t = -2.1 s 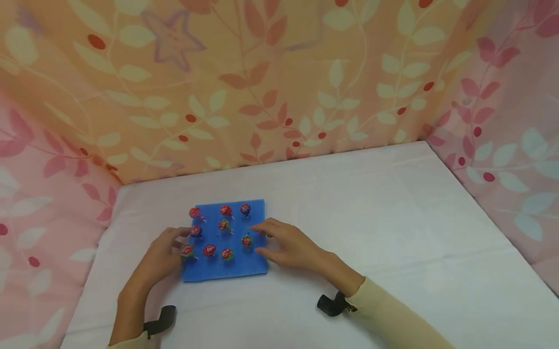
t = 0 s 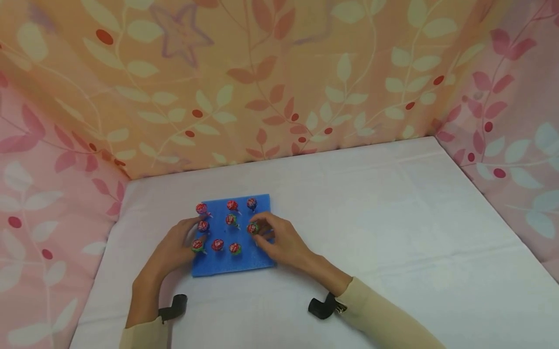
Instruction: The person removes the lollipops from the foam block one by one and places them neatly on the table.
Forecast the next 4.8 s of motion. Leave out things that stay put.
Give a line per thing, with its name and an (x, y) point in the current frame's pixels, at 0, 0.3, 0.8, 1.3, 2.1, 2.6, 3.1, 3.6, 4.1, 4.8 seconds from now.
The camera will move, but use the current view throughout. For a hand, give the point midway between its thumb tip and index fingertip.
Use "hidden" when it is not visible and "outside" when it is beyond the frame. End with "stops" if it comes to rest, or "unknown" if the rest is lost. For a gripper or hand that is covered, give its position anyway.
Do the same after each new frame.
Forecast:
green-wrapped lollipop: (254, 229) (256, 228) (274, 221) (287, 206) (294, 211) stops
right hand: (250, 232) (252, 230) (269, 224) (283, 210) (292, 214) (292, 216) (291, 216) (289, 214) (282, 213) (257, 230)

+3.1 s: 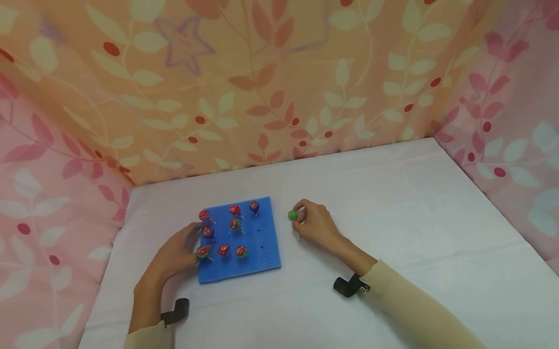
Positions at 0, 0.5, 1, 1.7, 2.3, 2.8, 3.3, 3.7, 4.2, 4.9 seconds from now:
green-wrapped lollipop: (242, 252) (242, 252) (242, 252) (242, 252) (242, 252) (238, 250) (236, 250) (237, 248) (233, 241) (247, 230)
right hand: (293, 218) (291, 216) (284, 215) (260, 233) (243, 253) (237, 253) (235, 250) (235, 249) (233, 243) (245, 235)

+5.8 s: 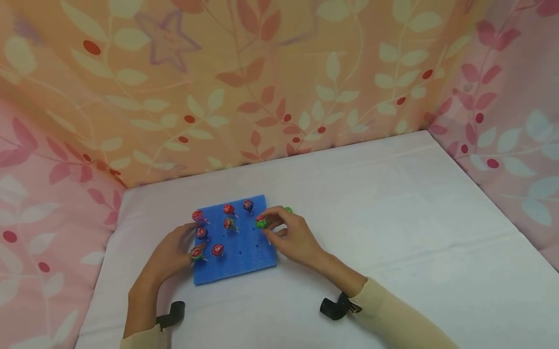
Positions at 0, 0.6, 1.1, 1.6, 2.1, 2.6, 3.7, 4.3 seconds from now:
green-wrapped lollipop: (262, 223) (278, 219) (286, 215) (292, 211) (296, 211) (297, 211) (296, 211) hidden
right hand: (260, 227) (277, 223) (286, 219) (291, 214) (295, 214) (298, 214) (295, 215) (283, 218)

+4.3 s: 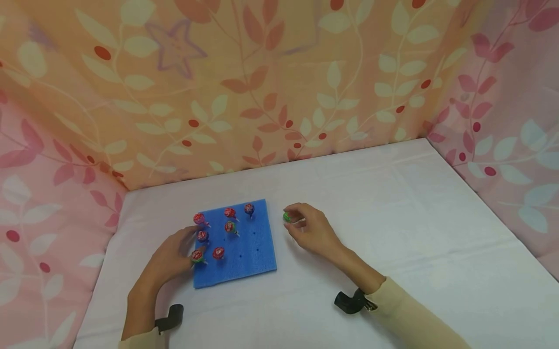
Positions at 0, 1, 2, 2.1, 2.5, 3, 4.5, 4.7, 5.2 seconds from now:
right hand: (284, 221) (257, 239) (233, 247) (230, 247) (222, 252) (219, 253) (212, 254) stops

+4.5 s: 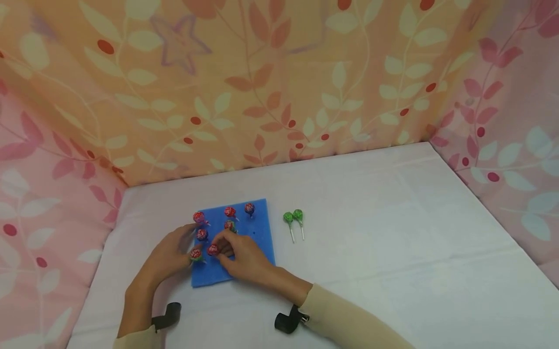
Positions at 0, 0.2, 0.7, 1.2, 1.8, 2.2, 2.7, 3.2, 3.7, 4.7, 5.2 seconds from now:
dark red lollipop with yellow stick: (213, 250) (213, 250) (212, 246) (219, 242) (246, 229) (259, 226) (274, 222) (289, 217) (298, 213) (308, 212) (308, 213)
right hand: (211, 253) (212, 254) (211, 250) (218, 249) (245, 233) (258, 231) (273, 227) (288, 222) (298, 216) (308, 215) (308, 216)

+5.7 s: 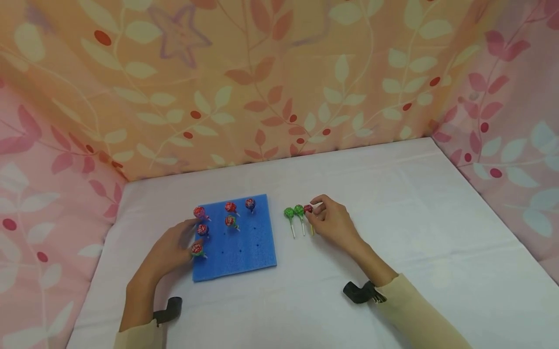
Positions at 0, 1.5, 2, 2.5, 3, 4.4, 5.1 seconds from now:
green and red lollipop: (231, 222) (231, 222) (231, 222) (231, 221) (232, 221) (255, 219) (285, 217)
right hand: (307, 211) (245, 227) (231, 223) (229, 224) (229, 224) (255, 223) (285, 221)

